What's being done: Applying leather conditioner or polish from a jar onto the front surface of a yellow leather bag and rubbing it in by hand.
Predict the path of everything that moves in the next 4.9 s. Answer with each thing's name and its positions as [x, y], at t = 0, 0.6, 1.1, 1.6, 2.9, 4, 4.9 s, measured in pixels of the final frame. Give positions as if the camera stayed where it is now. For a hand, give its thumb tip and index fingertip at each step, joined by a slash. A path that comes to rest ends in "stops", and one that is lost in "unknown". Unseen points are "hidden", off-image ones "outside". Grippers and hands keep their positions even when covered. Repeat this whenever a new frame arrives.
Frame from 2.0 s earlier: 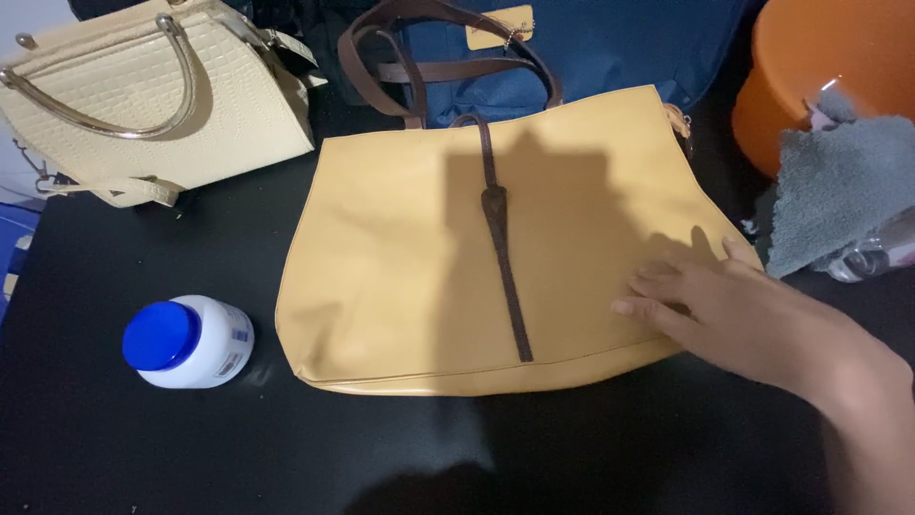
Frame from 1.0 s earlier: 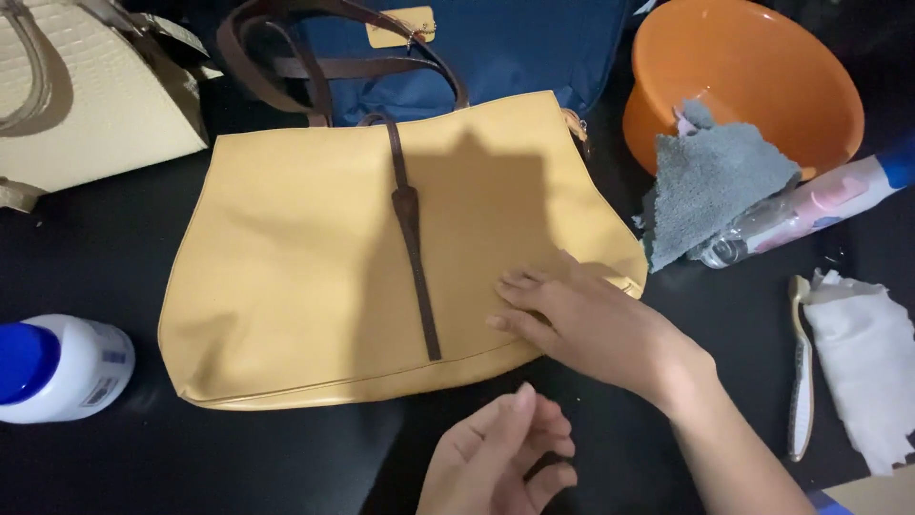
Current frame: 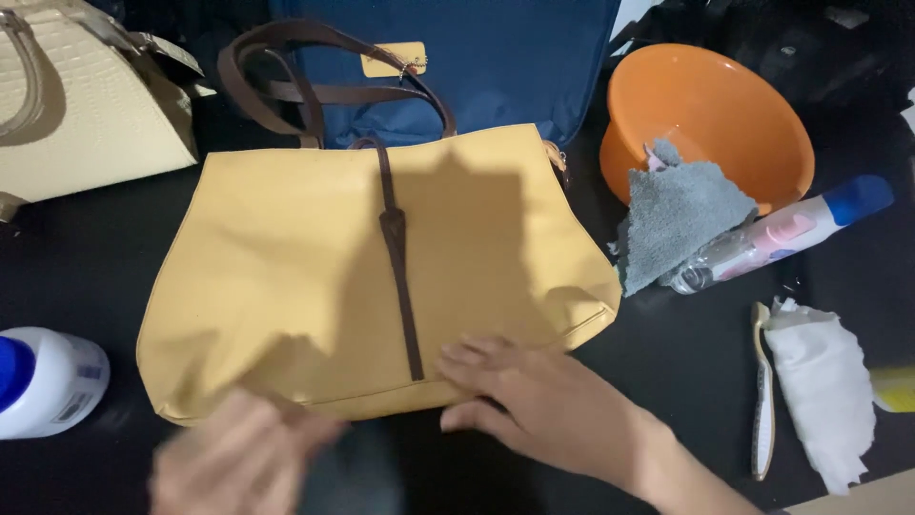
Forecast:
yellow leather bag with brown straps: [386, 275] [386, 275] [383, 287] [378, 287] [376, 284] [381, 230] [379, 248]
left hand: [331, 406]/[319, 425] [520, 474]/[483, 471] [494, 452]/[440, 454] [464, 402]/[443, 416] [402, 407]/[369, 383] [391, 237]/[349, 264] [400, 293]/[356, 332]
right hand: [466, 394]/[459, 360] [477, 364]/[491, 352] [503, 340]/[485, 342] [619, 336]/[609, 327] [494, 446]/[498, 384] [440, 353]/[459, 259] [489, 358]/[505, 271]

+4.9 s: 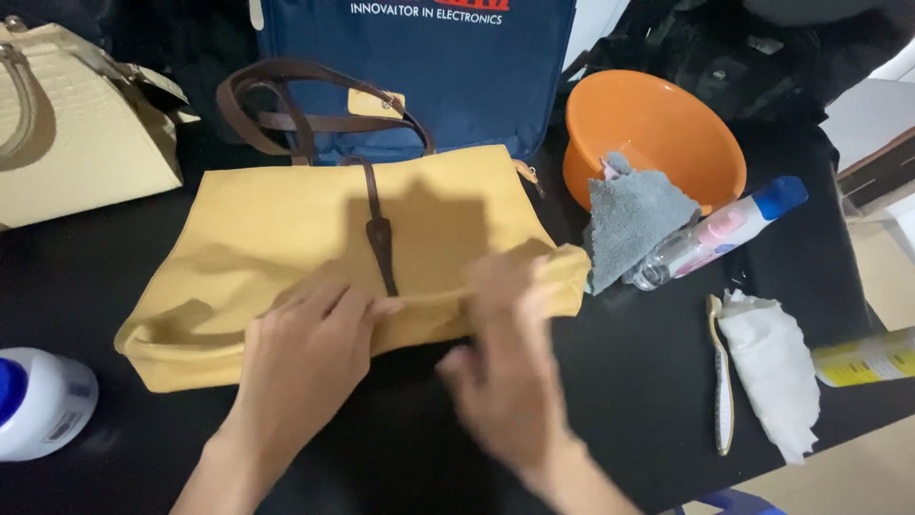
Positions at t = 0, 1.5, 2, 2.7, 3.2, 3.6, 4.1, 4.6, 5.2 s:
yellow leather bag with brown straps: [365, 257] [370, 258] [370, 256] [372, 255] [370, 255] [372, 250] [369, 251] [361, 243] [355, 221]
left hand: [387, 297]/[346, 336] [406, 311]/[333, 338] [404, 314]/[334, 338] [407, 313]/[332, 341] [400, 301]/[328, 328] [391, 275]/[328, 298] [387, 283]/[321, 305] [373, 245]/[321, 263] [378, 188]/[320, 232]
right hand: [473, 352]/[482, 271] [477, 339]/[528, 267] [498, 337]/[530, 267] [464, 353]/[532, 275] [497, 345]/[523, 274] [393, 411]/[420, 297] [557, 335]/[541, 300] [400, 357]/[392, 297] [495, 324]/[508, 271]

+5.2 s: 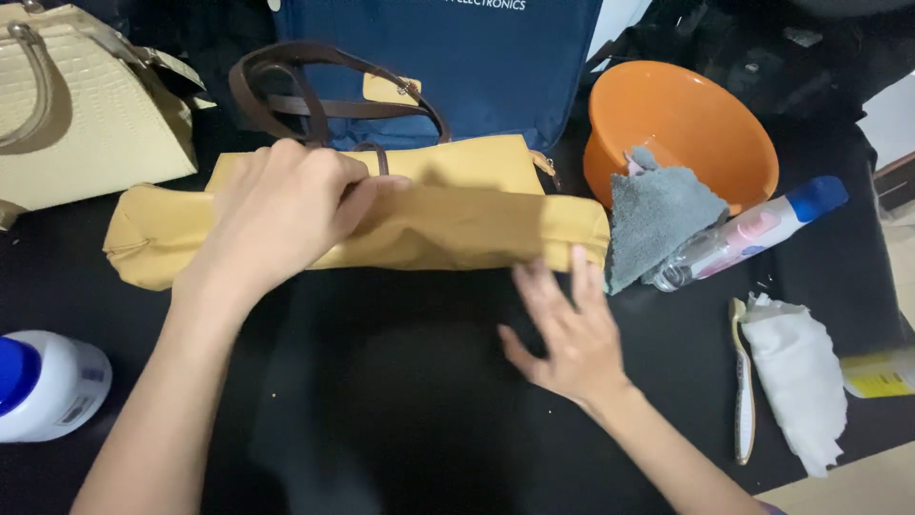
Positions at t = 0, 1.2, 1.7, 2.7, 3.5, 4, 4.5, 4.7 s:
yellow leather bag with brown straps: [372, 212] [361, 188] [362, 188] [359, 185] [366, 193] [368, 194] [378, 239] [368, 266]
left hand: [396, 179]/[336, 222] [405, 122]/[313, 148] [404, 120]/[324, 162] [404, 115]/[311, 133] [391, 115]/[309, 148] [392, 122]/[309, 156] [395, 267]/[343, 283] [398, 355]/[345, 356]
right hand: [509, 321]/[524, 268] [559, 277]/[584, 221] [431, 286]/[468, 209] [532, 256]/[607, 195] [340, 272]/[386, 168] [445, 253]/[435, 204] [512, 285]/[520, 237] [489, 311]/[481, 242]

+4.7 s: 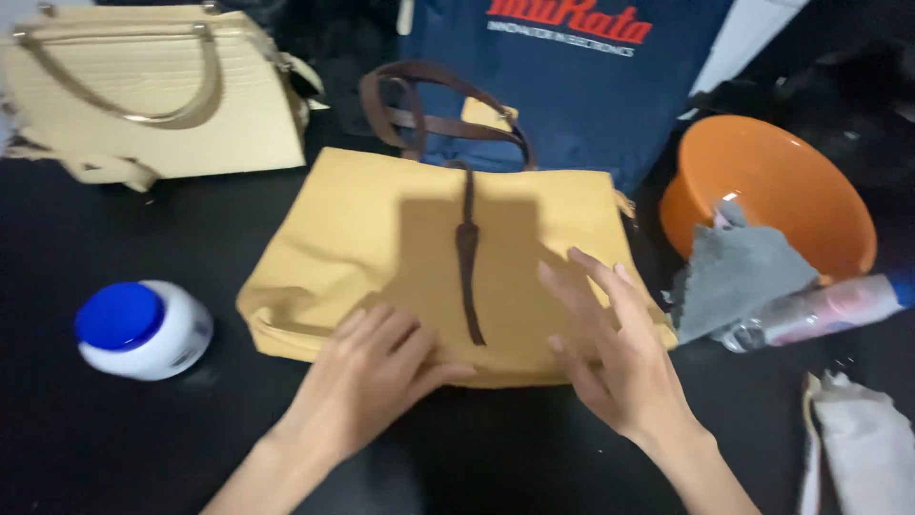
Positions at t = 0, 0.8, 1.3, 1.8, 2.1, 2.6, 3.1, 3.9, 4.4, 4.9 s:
white cream jar: [152, 333] [119, 318] [491, 349] [421, 319] [436, 361] [401, 273] [393, 277] [388, 263] [442, 306] [430, 321]
blue jar lid: [119, 316] [101, 278] [547, 339] [589, 278] [477, 283] [383, 212] [381, 226] [367, 195] [493, 242] [471, 296]
left hand: [464, 362]/[415, 354] [253, 312]/[96, 263] [507, 382]/[488, 296] [424, 389]/[433, 258] [442, 431]/[462, 287] [429, 312]/[372, 231] [392, 267]/[374, 248] [413, 285]/[350, 214] [466, 367]/[417, 226] [461, 382]/[410, 284]
right hand: [558, 336]/[565, 269] [499, 372]/[491, 317] [516, 339]/[535, 298] [547, 332]/[572, 263] [518, 273]/[471, 214] [518, 228]/[483, 237] [524, 227]/[393, 265] [594, 193]/[524, 192] [489, 271]/[530, 162] [485, 329]/[552, 158]

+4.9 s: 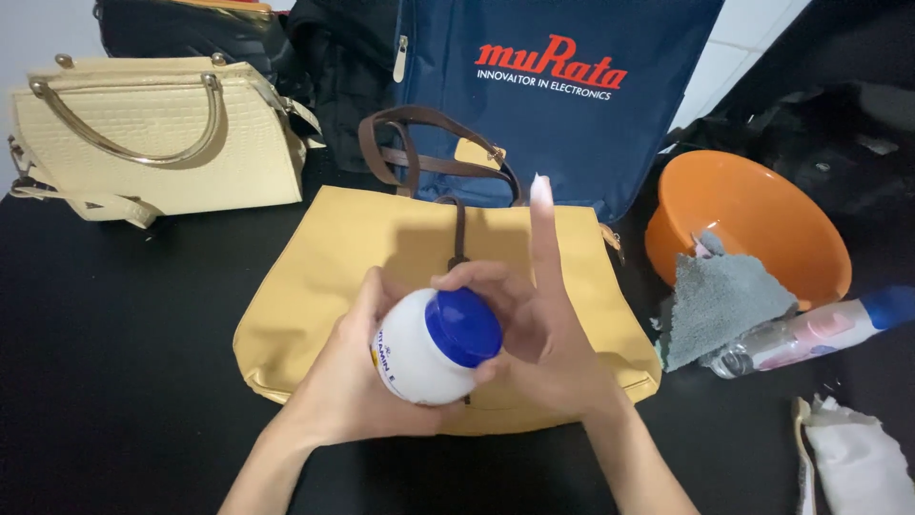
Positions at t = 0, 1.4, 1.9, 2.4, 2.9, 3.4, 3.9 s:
yellow leather bag with brown straps: [450, 308] [450, 308] [450, 308] [450, 308] [450, 308] [449, 315] [464, 377]
white cream jar: [425, 351] [438, 370] [439, 340] [128, 262] [144, 279] [152, 288] [152, 288]
blue jar lid: [463, 326] [477, 324] [480, 346] [117, 228] [120, 264] stops
left hand: [455, 412]/[404, 315] [464, 408]/[414, 344] [423, 345]/[425, 309] [203, 251]/[98, 244] [200, 271]/[43, 265] [302, 300]/[262, 276] [281, 337]/[267, 346]
right hand: [477, 358]/[536, 195] [454, 302]/[481, 212] [478, 260]/[504, 212] [621, 215]/[613, 167] [713, 199]/[709, 171] [635, 227]/[628, 203] [478, 272]/[455, 262]

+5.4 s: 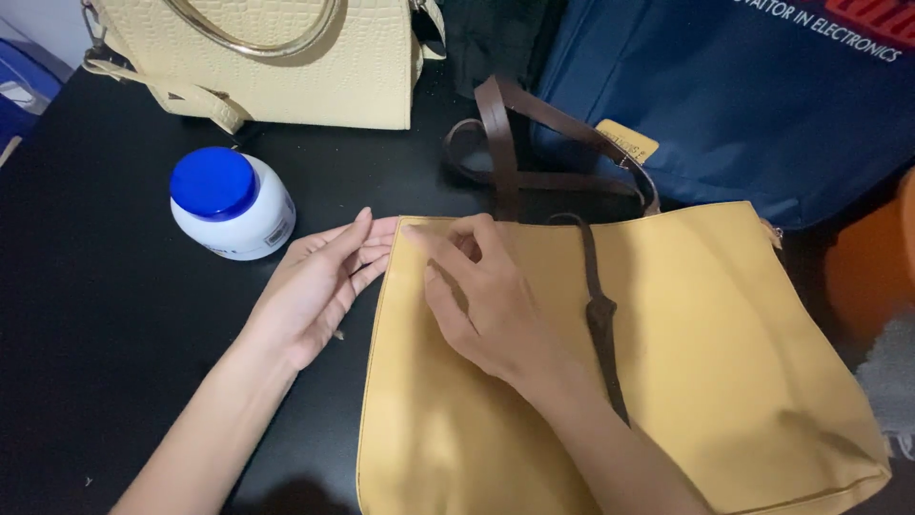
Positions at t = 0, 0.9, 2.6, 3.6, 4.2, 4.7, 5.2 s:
yellow leather bag with brown straps: [600, 375] [603, 371] [614, 373] [631, 376] [638, 368] [648, 369] [655, 365]
right hand: [435, 267]/[410, 250] [417, 295]/[420, 241] [444, 298]/[449, 265] [455, 256]/[473, 213] [445, 258]/[473, 212] [439, 258]/[481, 204] [466, 265]/[552, 230]

